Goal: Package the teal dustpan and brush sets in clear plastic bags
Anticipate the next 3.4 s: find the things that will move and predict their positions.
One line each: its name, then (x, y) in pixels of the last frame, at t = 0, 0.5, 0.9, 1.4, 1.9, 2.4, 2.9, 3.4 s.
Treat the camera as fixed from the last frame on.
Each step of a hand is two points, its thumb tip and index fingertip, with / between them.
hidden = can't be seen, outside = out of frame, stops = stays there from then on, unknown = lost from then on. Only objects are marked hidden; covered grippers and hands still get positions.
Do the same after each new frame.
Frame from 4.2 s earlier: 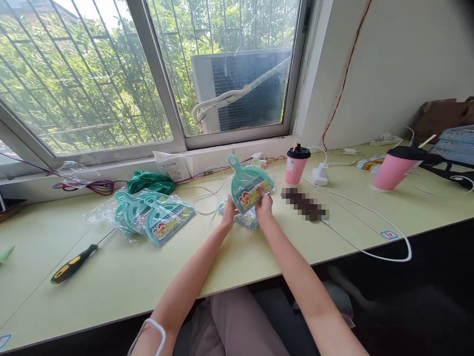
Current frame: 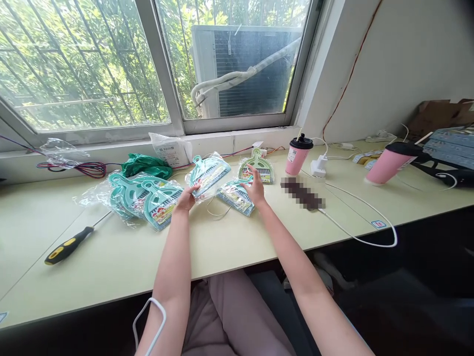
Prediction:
teal dustpan and brush set in clear bag: (209, 175) (216, 180) (219, 177) (226, 174) (226, 176) (229, 178) (233, 177) (239, 173)
left hand: (201, 187)/(199, 184) (207, 191)/(206, 187) (211, 190)/(210, 188) (219, 189)/(220, 187) (220, 191)/(221, 188) (222, 192)/(223, 186) (225, 188)/(223, 182) (233, 193)/(222, 172)
right hand: (242, 185)/(247, 170) (233, 187)/(234, 185) unknown

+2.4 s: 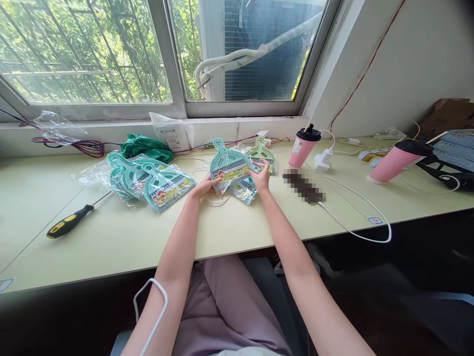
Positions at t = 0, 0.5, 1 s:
teal dustpan and brush set in clear bag: (230, 165) (235, 165) (241, 161)
left hand: (223, 179)/(224, 174) (226, 175)/(224, 170) (234, 180)/(224, 159)
right hand: (247, 169)/(254, 159) (247, 169)/(248, 170) (254, 166)/(254, 167)

